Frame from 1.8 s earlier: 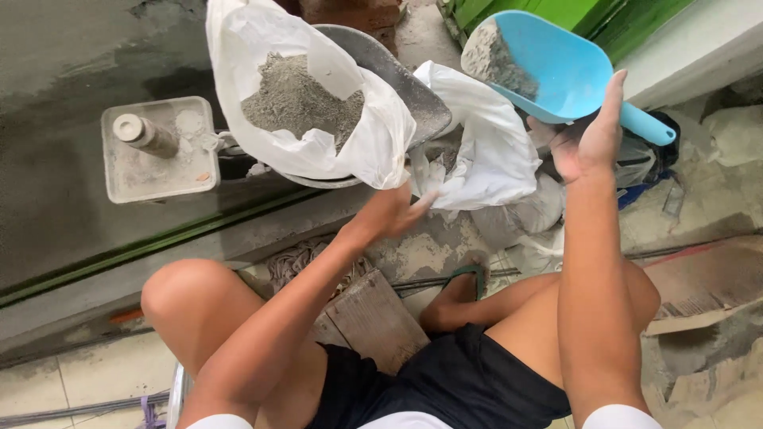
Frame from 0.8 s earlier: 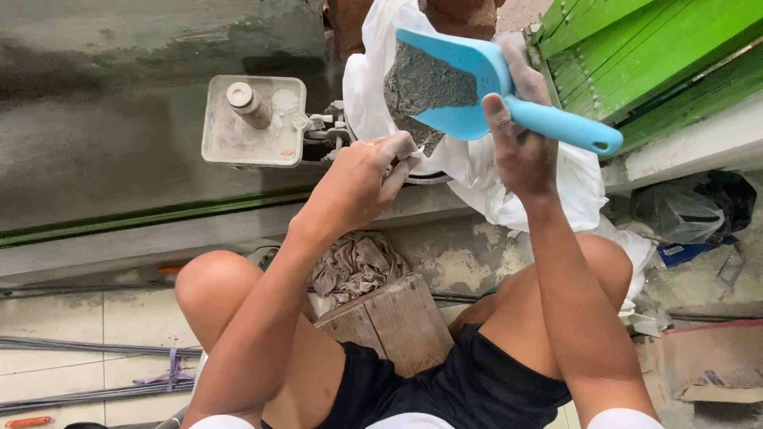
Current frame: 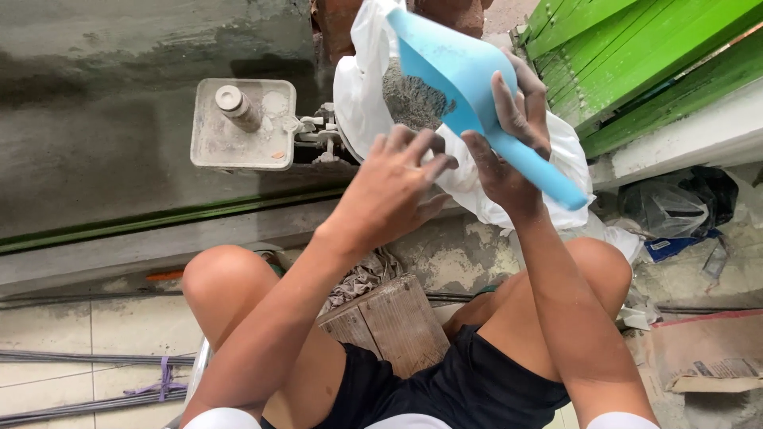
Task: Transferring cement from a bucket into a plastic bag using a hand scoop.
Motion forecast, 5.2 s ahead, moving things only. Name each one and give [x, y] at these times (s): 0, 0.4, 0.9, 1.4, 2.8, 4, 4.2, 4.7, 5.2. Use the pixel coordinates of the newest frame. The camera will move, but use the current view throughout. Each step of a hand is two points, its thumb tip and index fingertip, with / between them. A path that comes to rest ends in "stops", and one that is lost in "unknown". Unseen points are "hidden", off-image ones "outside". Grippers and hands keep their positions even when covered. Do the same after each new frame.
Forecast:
blue plastic hand scoop: [475, 89] [477, 92] [517, 79] [631, 118] [501, 166] [513, 142] [523, 137] [521, 151] [613, 136]
white plastic bag of grey cement: [393, 95] [390, 101] [397, 93] [409, 90] stops
left hand: [449, 198]/[446, 160] [434, 207]/[438, 160] [454, 161]/[434, 159] [502, 146]/[505, 125] [458, 187]/[447, 183] [453, 192]/[448, 197] [454, 190]/[450, 195] [462, 185]/[452, 193] [474, 184]/[471, 194]
right hand: [469, 135]/[493, 79] [470, 136]/[489, 85] [554, 104]/[582, 54] [703, 115]/[674, 97] [476, 162]/[486, 147] [476, 151]/[497, 120] [505, 135]/[507, 129] [536, 139]/[521, 149] [662, 141]/[629, 149]

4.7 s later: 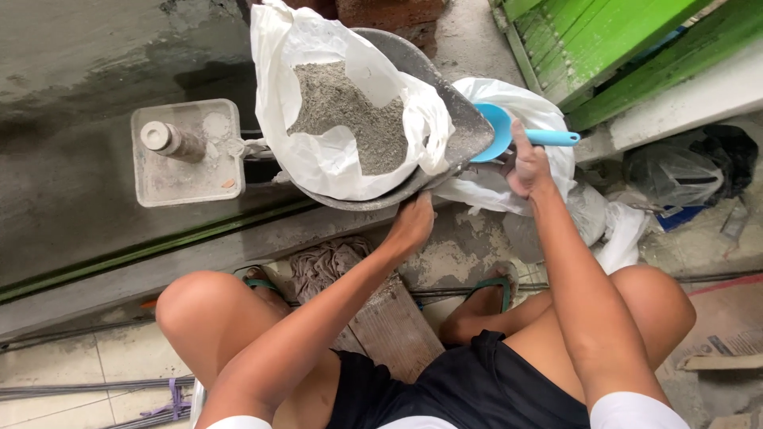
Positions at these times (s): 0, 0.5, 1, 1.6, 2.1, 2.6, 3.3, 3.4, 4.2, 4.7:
blue plastic hand scoop: [503, 133] [600, 115] [596, 83] [479, 78] [414, 119] [392, 135] [481, 84] [509, 76] [545, 152] [497, 141]
white plastic bag of grey cement: [346, 110] [346, 110] [346, 110] [338, 122] [329, 128] [328, 127] [345, 100] [350, 97] [351, 108] [351, 108]
left hand: [428, 196]/[423, 198] [442, 192]/[445, 198] [441, 247]/[444, 196] [335, 187]/[326, 178] [339, 205]/[328, 199] [340, 215]/[320, 207] [373, 187]/[377, 174] [400, 186]/[396, 170] [464, 195]/[430, 189] [447, 200]/[426, 194]
right hand: [518, 119]/[504, 130] [658, 120]/[622, 126] [696, 109]/[611, 71] [545, 91]/[540, 29] [422, 130]/[434, 68] [382, 171]/[386, 117] [529, 110]/[561, 51] [579, 109]/[596, 56] [549, 137]/[558, 122] [465, 143]/[475, 129]

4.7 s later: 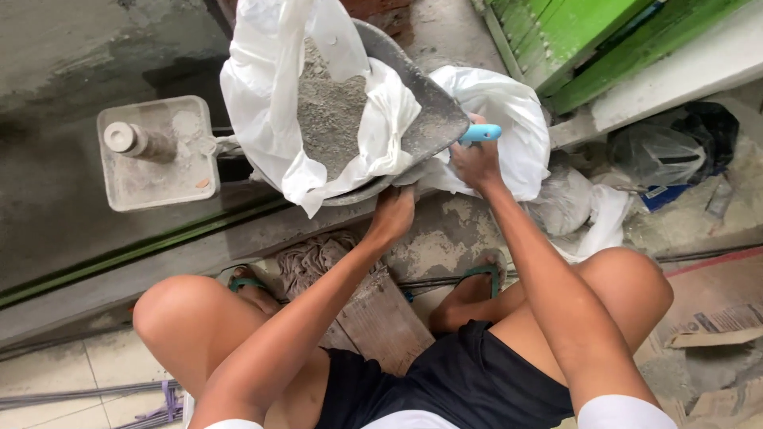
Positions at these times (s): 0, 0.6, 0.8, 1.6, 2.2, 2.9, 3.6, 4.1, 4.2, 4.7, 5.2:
blue plastic hand scoop: [477, 132] [482, 121] [476, 134] [485, 126] [599, 105] [476, 85] [343, 148] [326, 138] [338, 129] [545, 46] [566, 131]
white plastic bag of grey cement: [316, 105] [316, 105] [316, 105] [316, 105] [316, 105] [316, 109] [288, 130] [293, 112] [291, 110] [297, 104] [296, 120]
left hand: [428, 194]/[408, 189] [422, 205]/[418, 202] [416, 209]/[418, 209] [414, 199]/[417, 196] [449, 224]/[418, 203] [307, 159]/[285, 157] [237, 180]/[222, 191] [364, 206]/[338, 164] [359, 199]/[334, 161] [362, 147]/[348, 143] [475, 235]/[441, 238]
right hand: [446, 135]/[455, 121] [464, 120]/[476, 98] [454, 127]/[460, 102] [507, 115]/[496, 129] [686, 110]/[634, 114] [551, 90]/[527, 47] [351, 184]/[357, 130] [348, 184]/[347, 130] [361, 171]/[367, 110] [626, 85]/[652, 27] [597, 125]/[594, 107]

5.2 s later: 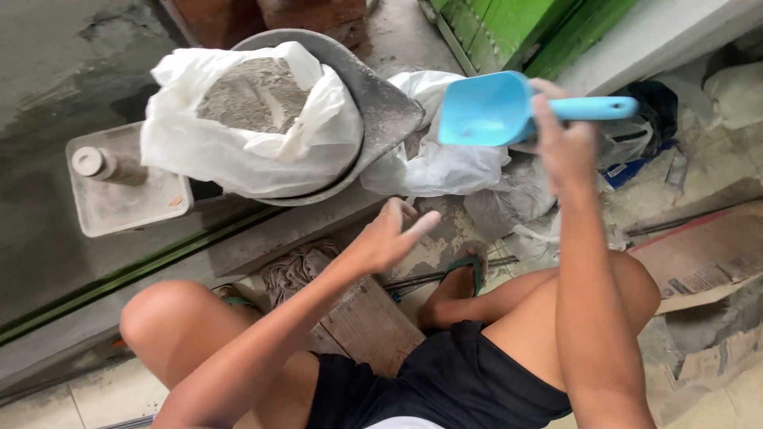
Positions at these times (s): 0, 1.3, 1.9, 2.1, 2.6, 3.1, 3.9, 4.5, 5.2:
blue plastic hand scoop: [510, 110] [430, 109] [440, 128] [446, 127] [525, 87] [456, 20] [321, 98] [259, 111] [307, 95]
white plastic bag of grey cement: [254, 119] [254, 119] [254, 119] [254, 119] [254, 119] [254, 119] [226, 143] [237, 140] [259, 124]
left hand: [437, 211]/[410, 222] [394, 185]/[388, 201] [404, 195]/[396, 211] [403, 190]/[399, 204] [409, 187]/[394, 199] [218, 190]/[249, 177] [127, 103]/[149, 145] [131, 106]/[108, 74] [224, 166]/[227, 162]
right hand: [536, 100]/[532, 85] [402, 133]/[402, 115] [439, 117]/[431, 114] [462, 113]/[451, 113] [583, 85]/[561, 91] [531, 33]/[501, 23] [353, 88]/[348, 42] [307, 151]/[291, 95] [359, 140]/[349, 86]

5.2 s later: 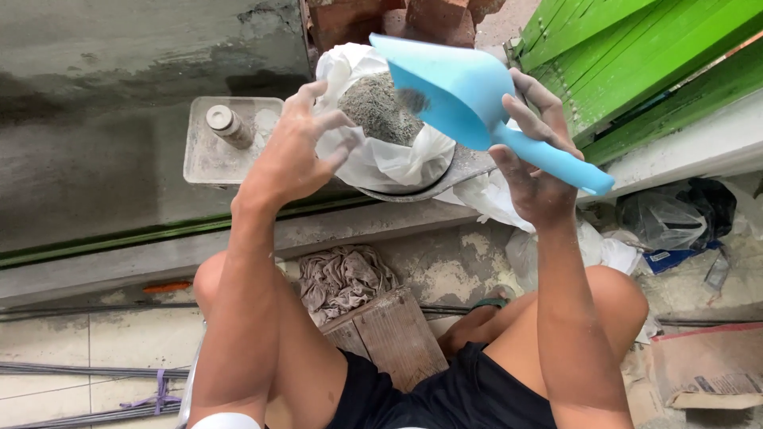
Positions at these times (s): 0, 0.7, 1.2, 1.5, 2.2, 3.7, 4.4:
blue plastic hand scoop: [471, 101] [602, 156] [499, 179] [506, 173] [511, 154] [592, 98] [490, 107]
left hand: [356, 144]/[355, 142] [518, 260]/[480, 259] [465, 212]/[449, 207] [469, 212]/[456, 208] [467, 220]/[453, 218] [388, 159]/[405, 160] [327, 96]/[335, 101]
right hand: [501, 147]/[510, 102] [640, 148]/[631, 140] [488, 174]/[494, 166] [499, 164]/[504, 159] [483, 156]/[487, 149] [681, 135]/[642, 113] [518, 154]/[537, 103]

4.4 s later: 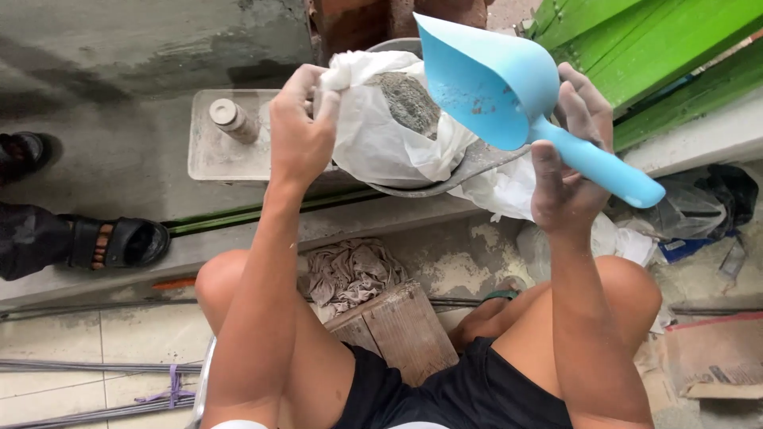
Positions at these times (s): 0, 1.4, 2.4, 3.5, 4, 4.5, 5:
blue plastic hand scoop: [513, 95] [497, 112] [546, 99] [521, 165] [524, 151] [523, 156] [533, 141]
white plastic bag of grey cement: [391, 122] [390, 107] [404, 107] [401, 113] stops
left hand: [335, 86]/[343, 92] outside/[339, 19] [395, 152]/[390, 146] [468, 178]/[450, 184] [467, 179]/[446, 185] [478, 205]/[454, 200] [469, 172]/[453, 196]
right hand: [543, 146]/[565, 91] [518, 159]/[523, 119] [581, 138]/[605, 82] [522, 159]/[529, 152] [516, 153]/[519, 136] [499, 160]/[499, 155] [523, 139]/[527, 139]

